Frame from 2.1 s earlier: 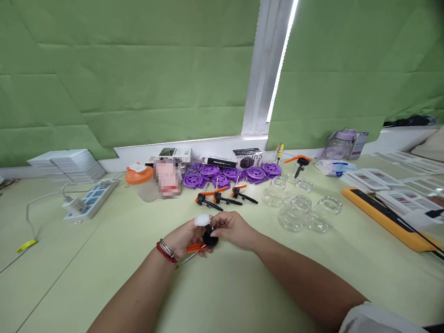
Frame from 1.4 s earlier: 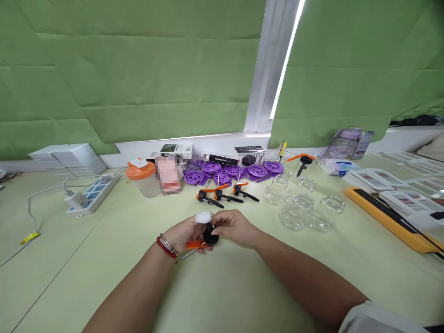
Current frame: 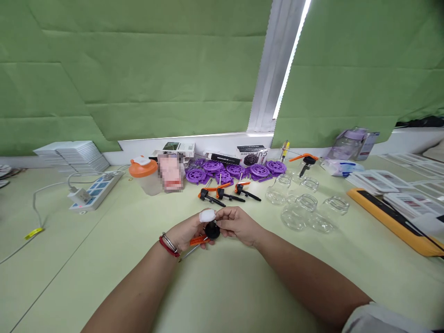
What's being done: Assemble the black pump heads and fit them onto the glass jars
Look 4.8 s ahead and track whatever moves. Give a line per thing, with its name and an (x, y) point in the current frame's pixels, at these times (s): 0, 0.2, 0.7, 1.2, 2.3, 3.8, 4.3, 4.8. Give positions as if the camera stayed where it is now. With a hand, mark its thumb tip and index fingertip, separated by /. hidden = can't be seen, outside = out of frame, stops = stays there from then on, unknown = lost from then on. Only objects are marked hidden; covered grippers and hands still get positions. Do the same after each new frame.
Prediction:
black pump head with orange lever: (212, 231) (211, 231) (211, 232) (211, 232) (219, 215) (194, 201) (207, 202) (210, 206)
black pump head with orange lever: (205, 194) (205, 194) (205, 194) (205, 194) (205, 194) (205, 194) (214, 195) (213, 200)
left hand: (216, 212)/(222, 219) (218, 214)/(222, 219) (219, 219)/(222, 220) (214, 214)/(219, 226) (230, 238)/(213, 193) (198, 209)/(188, 187) (215, 206)/(214, 190) (216, 208)/(214, 198)
right hand: (215, 224)/(214, 221) (214, 226)/(214, 223) (215, 225)/(215, 223) (216, 226)/(215, 223) (216, 219)/(216, 225) (216, 206)/(217, 193) (229, 201)/(230, 184) (231, 207)/(229, 200)

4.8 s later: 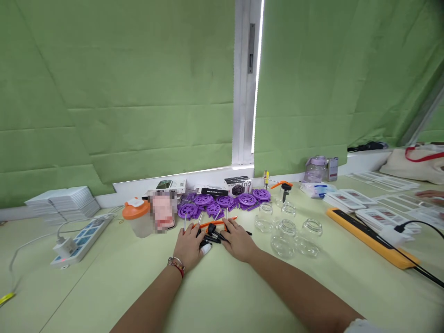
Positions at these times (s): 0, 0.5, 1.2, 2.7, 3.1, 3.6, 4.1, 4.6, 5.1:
black pump head with orange lever: (202, 242) (187, 285) (175, 280) (157, 274) stops
black pump head with orange lever: (203, 235) (184, 280) (180, 277) hidden (180, 263) stops
black pump head with orange lever: (212, 229) (200, 271) (205, 267) stops
black pump head with orange lever: (231, 228) (223, 258) (217, 265) (199, 241) (197, 241) (202, 244) (212, 254) (213, 253) (211, 250)
clear glass jar: (284, 240) (284, 240) (284, 240) (257, 234) (245, 237) (246, 244) (241, 254) (240, 253) (238, 250)
left hand: (209, 244)/(207, 233) (195, 288)/(196, 266) (185, 283)/(186, 250) (206, 248)/(199, 234) (202, 248)/(199, 233) (204, 250)/(204, 237) (215, 260)/(215, 245) (217, 261)/(218, 246) (215, 258)/(214, 244)
right hand: (224, 241)/(221, 233) (219, 282)/(214, 271) (216, 277)/(210, 249) (251, 246)/(252, 221) (255, 251)/(251, 227) (256, 253)/(248, 229) (250, 267)/(241, 235) (248, 257)/(244, 235) (251, 240)/(243, 232)

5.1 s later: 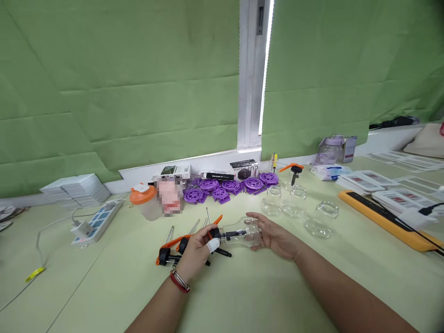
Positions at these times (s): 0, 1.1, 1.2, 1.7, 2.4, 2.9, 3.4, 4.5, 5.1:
right hand: (258, 223)/(248, 215) (256, 224)/(245, 214) (255, 229)/(247, 212) (256, 229)/(247, 212) (255, 222)/(245, 229) (255, 224)/(243, 223) (255, 225)/(244, 219) (255, 223)/(245, 222) (254, 222)/(245, 228)

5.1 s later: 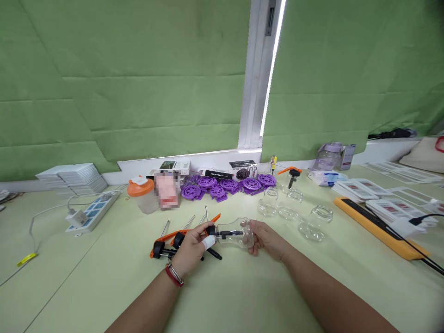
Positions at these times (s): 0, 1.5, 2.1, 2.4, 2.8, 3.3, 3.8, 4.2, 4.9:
black pump head with orange lever: (208, 250) (208, 250) (194, 236) (194, 237) (197, 240) (200, 239) (199, 225) (212, 231) (211, 236)
black pump head with orange lever: (212, 231) (212, 229) (240, 190) (239, 185) stops
clear glass jar: (237, 233) (236, 229) (239, 206) stops
clear glass jar: (268, 203) (268, 203) (268, 203) (268, 203) (268, 203) (264, 201) (244, 221) (236, 231) (237, 239)
left hand: (217, 237)/(218, 223) (217, 234)/(216, 222) (200, 243)/(203, 228) (186, 252)/(203, 232) (193, 248)/(204, 234) (199, 248)/(206, 238) (202, 231)/(203, 218) (217, 240)/(216, 223) (211, 227)/(214, 229)
right hand: (250, 221)/(240, 226) (243, 241)/(240, 210) (234, 209)/(240, 199) (233, 209)/(244, 191) (259, 202)/(281, 188) (256, 209)/(271, 196) (251, 226)/(245, 210) (242, 239)/(236, 222) (238, 253)/(239, 224)

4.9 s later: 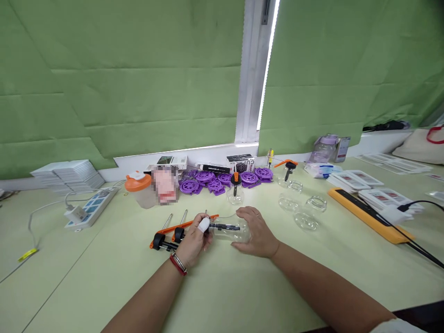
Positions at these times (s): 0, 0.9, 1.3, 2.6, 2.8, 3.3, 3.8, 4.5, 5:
right hand: (235, 242)/(236, 215) (242, 223)/(237, 215) (242, 227)/(237, 206) (242, 217)/(233, 214) (246, 211)/(234, 210) (244, 214)/(234, 215) (245, 213)/(233, 212) (246, 224)/(237, 206) (246, 221)/(238, 204)

